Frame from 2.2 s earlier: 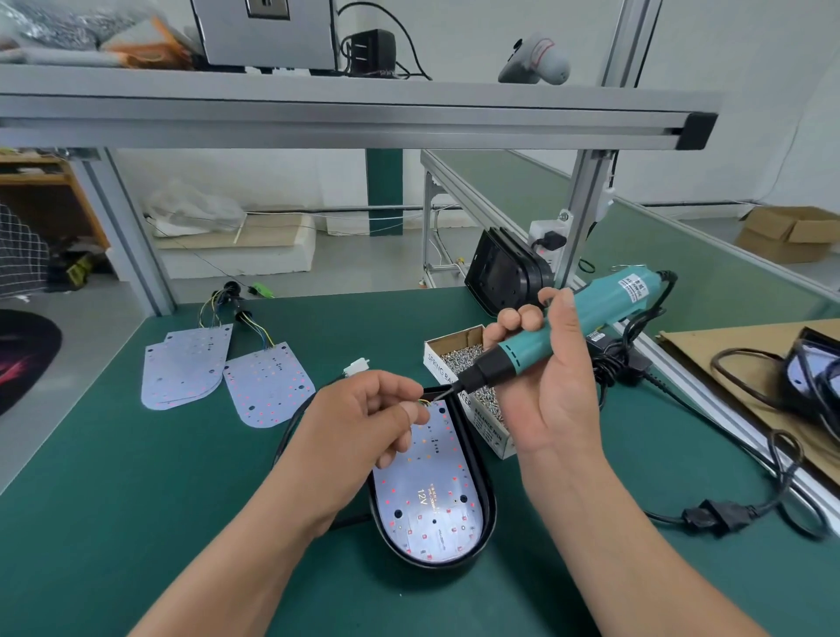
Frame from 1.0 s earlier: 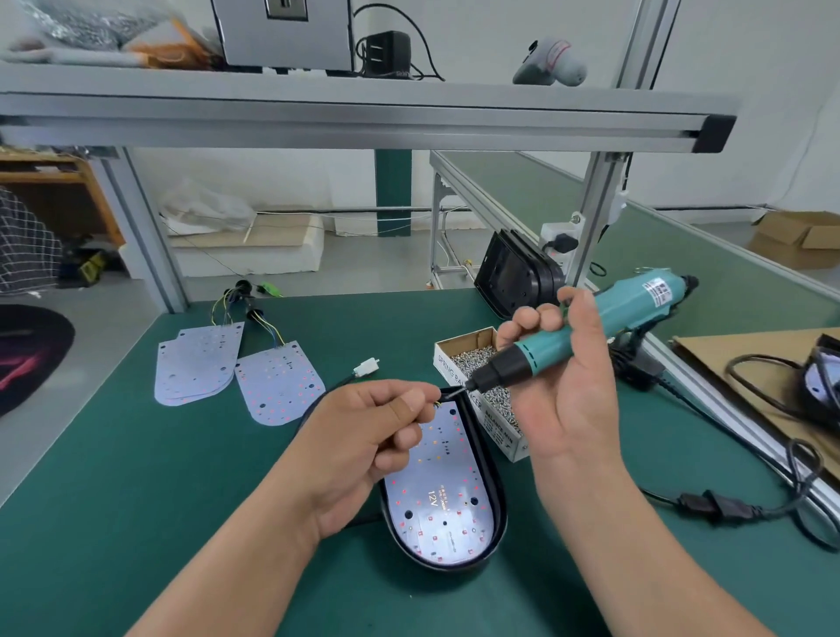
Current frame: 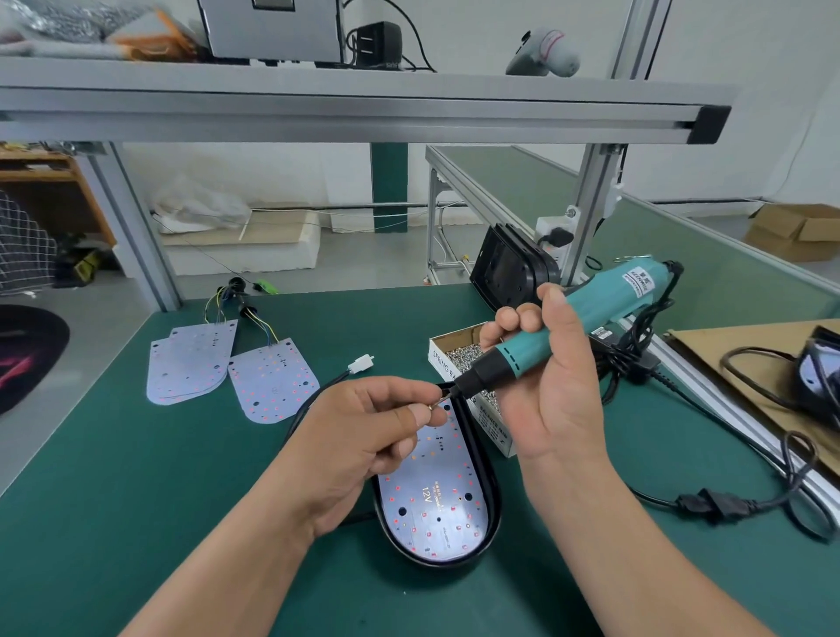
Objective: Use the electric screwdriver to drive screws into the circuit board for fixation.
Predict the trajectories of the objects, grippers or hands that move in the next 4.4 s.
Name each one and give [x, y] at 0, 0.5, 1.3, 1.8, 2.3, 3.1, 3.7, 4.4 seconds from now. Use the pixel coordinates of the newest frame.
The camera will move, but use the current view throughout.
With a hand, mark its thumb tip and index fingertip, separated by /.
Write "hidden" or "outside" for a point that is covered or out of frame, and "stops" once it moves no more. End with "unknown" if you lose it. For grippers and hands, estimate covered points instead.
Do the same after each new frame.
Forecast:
teal electric screwdriver: [567, 324] [561, 325] [545, 328] [493, 326] [492, 324] [421, 307] [495, 295] [541, 318]
black casing with circuit board and cable: [436, 479] [436, 479] [431, 476] [431, 477] [430, 475] [430, 478] [426, 456] [434, 455]
small silver screw: [434, 405] [430, 401] [420, 406] [384, 423] [384, 427] hidden hidden hidden
left hand: [428, 417]/[437, 395] [411, 410]/[424, 396] [390, 428]/[380, 423] [399, 452]/[388, 416] [400, 450]/[389, 415] [399, 454]/[391, 424] [401, 425]/[408, 407] [311, 373]/[319, 366]
right hand: [539, 293]/[537, 295] [535, 295]/[526, 302] [517, 300]/[517, 309] [459, 308]/[471, 309] [454, 312]/[466, 310] [368, 334]/[381, 321] [426, 311]/[436, 285] [500, 300]/[507, 292]

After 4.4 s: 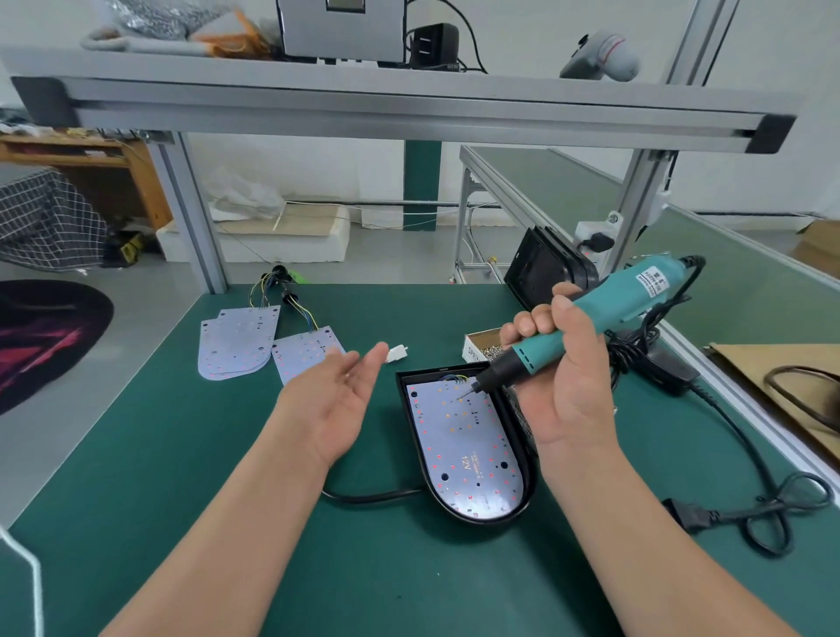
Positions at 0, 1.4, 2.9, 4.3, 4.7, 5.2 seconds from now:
teal electric screwdriver: [587, 319] [621, 315] [600, 325] [590, 329] [602, 326] [582, 345]
black casing with circuit board and cable: [466, 444] [466, 444] [466, 444] [466, 444] [468, 444] [448, 433]
small silver screw: hidden [466, 387] [464, 389] [458, 402] [474, 411] [471, 456]
left hand: [353, 359]/[360, 353] [464, 395]/[466, 382] [454, 398]/[459, 392] [439, 371]/[441, 344] [452, 427]/[421, 367] [431, 415]/[406, 374]
right hand: [546, 299]/[553, 292] [579, 289]/[585, 283] [580, 291]/[569, 303] [567, 296]/[562, 308] [569, 296]/[572, 306] [531, 337]/[539, 331]

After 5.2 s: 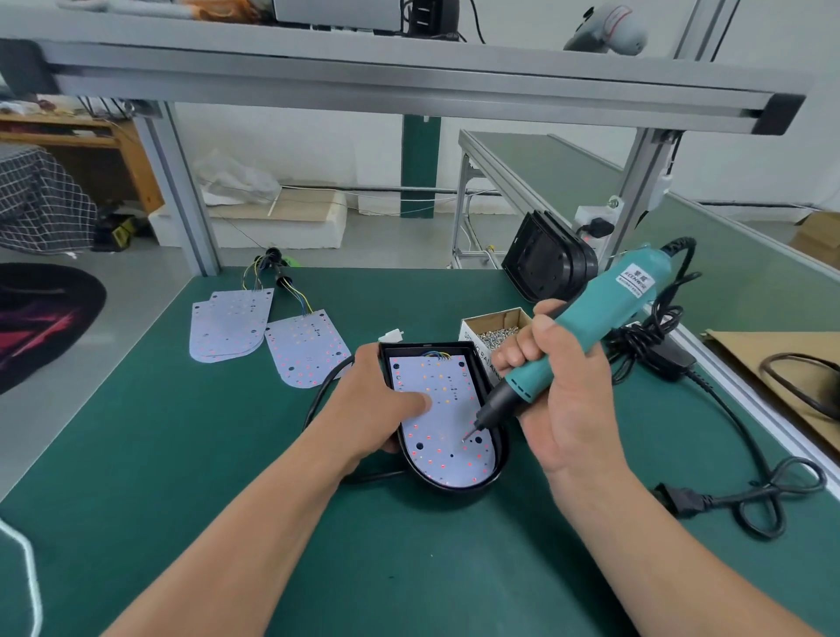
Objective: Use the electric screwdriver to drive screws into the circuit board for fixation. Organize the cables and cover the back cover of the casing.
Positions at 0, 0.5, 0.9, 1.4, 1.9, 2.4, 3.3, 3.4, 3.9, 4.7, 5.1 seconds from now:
teal electric screwdriver: [581, 326] [560, 331] [538, 327] [577, 320] [622, 353] [611, 343] [631, 373] stops
black casing with circuit board and cable: [444, 416] [444, 416] [442, 416] [445, 416] [436, 411] [417, 390] [495, 424] [480, 432] [455, 468] stops
small silver screw: [466, 439] [454, 453] [453, 454] hidden hidden hidden hidden hidden hidden hidden hidden
left hand: [426, 399]/[401, 357] [424, 398]/[401, 358] [425, 401]/[401, 359] [431, 402]/[406, 359] [405, 374]/[409, 358] [398, 349]/[430, 378] [444, 392]/[454, 364] [436, 382]/[446, 362] [425, 351]/[434, 333] [438, 388]/[452, 381] [434, 392]/[448, 385]
right hand: [529, 319]/[538, 313] [504, 335]/[512, 324] [476, 350]/[489, 345] [509, 332]/[501, 310] [601, 342]/[602, 340] [607, 342]/[620, 340] [485, 337]/[480, 325] [479, 341]/[473, 325] [457, 374]/[463, 374] [459, 360]/[463, 377] [464, 361]/[464, 377]

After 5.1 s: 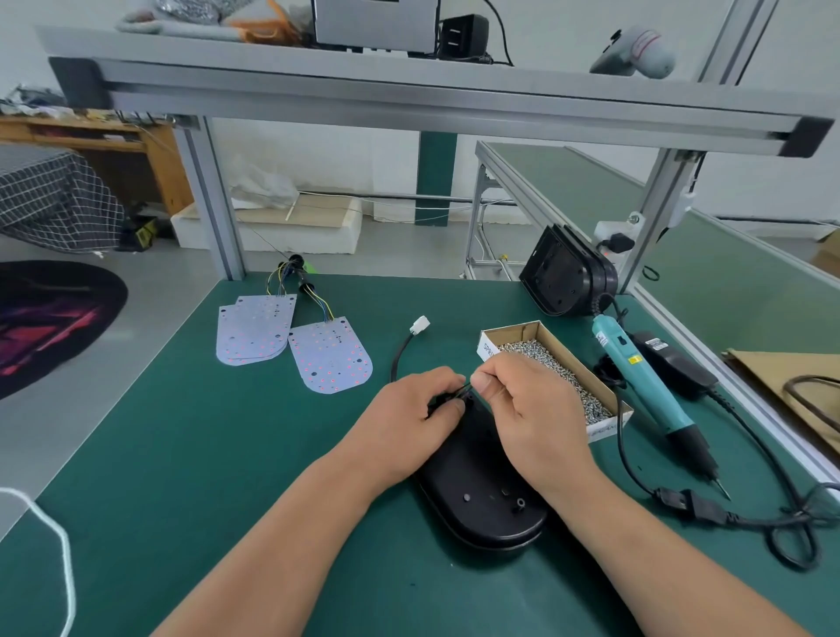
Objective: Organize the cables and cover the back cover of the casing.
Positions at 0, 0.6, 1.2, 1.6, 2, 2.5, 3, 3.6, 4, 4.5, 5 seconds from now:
black casing with circuit board and cable: [480, 477] [477, 479] [475, 480] [475, 475] [476, 472] [475, 474] [484, 470] [490, 446] stops
left hand: [455, 402]/[468, 396] [449, 406]/[450, 352] [464, 408]/[476, 386] [454, 407]/[446, 410] [452, 411]/[456, 407] [422, 398]/[429, 387] [444, 418]/[411, 424] [450, 370]/[434, 381] [441, 359]/[435, 358] [439, 356]/[424, 345] [442, 357]/[418, 338]
right hand: [486, 374]/[486, 389] [493, 367]/[480, 369] [473, 385]/[475, 386] [467, 381]/[470, 389] [471, 381]/[474, 389] [461, 404]/[454, 394] [469, 400]/[456, 386] [485, 383]/[469, 366] [488, 374]/[472, 361] [475, 382]/[470, 357] [485, 388]/[471, 369]

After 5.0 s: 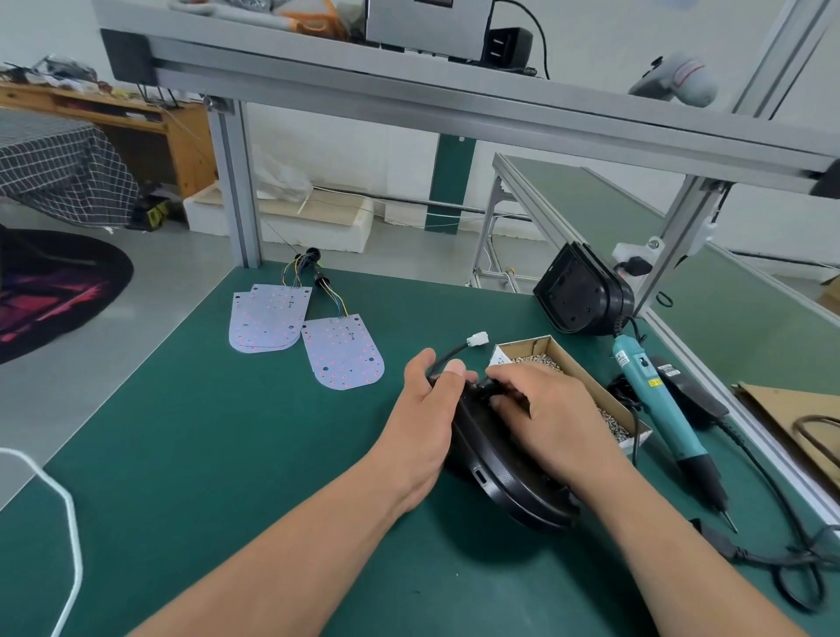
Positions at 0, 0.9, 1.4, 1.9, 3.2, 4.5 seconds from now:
left hand: [462, 363]/[435, 342] [457, 364]/[436, 342] [458, 366]/[438, 344] [452, 366]/[435, 346] [449, 369]/[436, 347] [439, 375]/[437, 357]
right hand: [500, 398]/[487, 377] [505, 388]/[485, 373] [508, 386]/[484, 365] [501, 390]/[486, 368] [502, 380]/[485, 372] [495, 403]/[473, 387]

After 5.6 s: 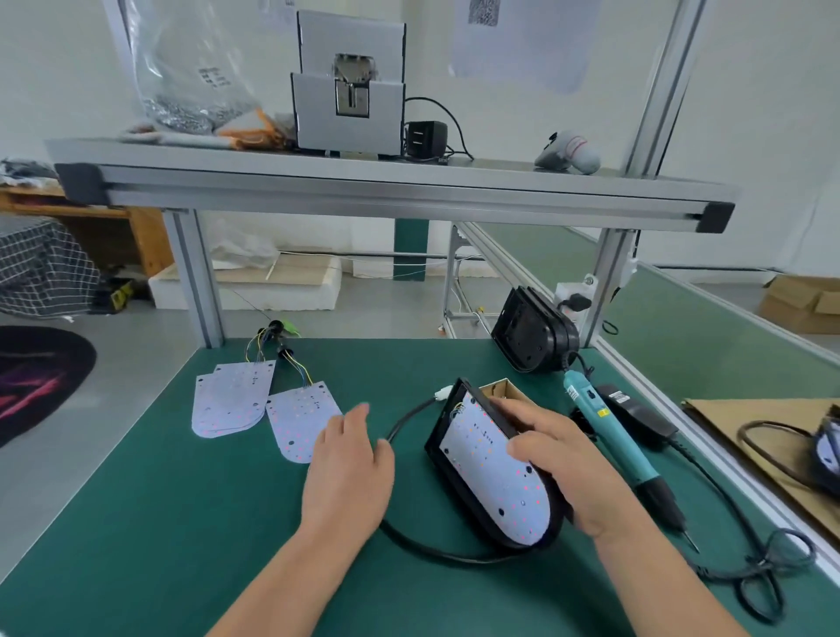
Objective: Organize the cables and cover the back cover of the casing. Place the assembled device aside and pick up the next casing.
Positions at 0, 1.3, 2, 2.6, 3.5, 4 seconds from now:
black casing with circuit board and cable: [496, 466] [509, 440] outside outside [822, 434] hidden
left hand: [377, 438]/[366, 405] [360, 402]/[379, 395] [384, 414]/[407, 427] [386, 413]/[409, 431] [389, 416]/[409, 438] [389, 415]/[395, 458]
right hand: [509, 454]/[471, 416] [530, 398]/[539, 412] outside outside [556, 347]/[547, 344] [572, 355]/[557, 362]

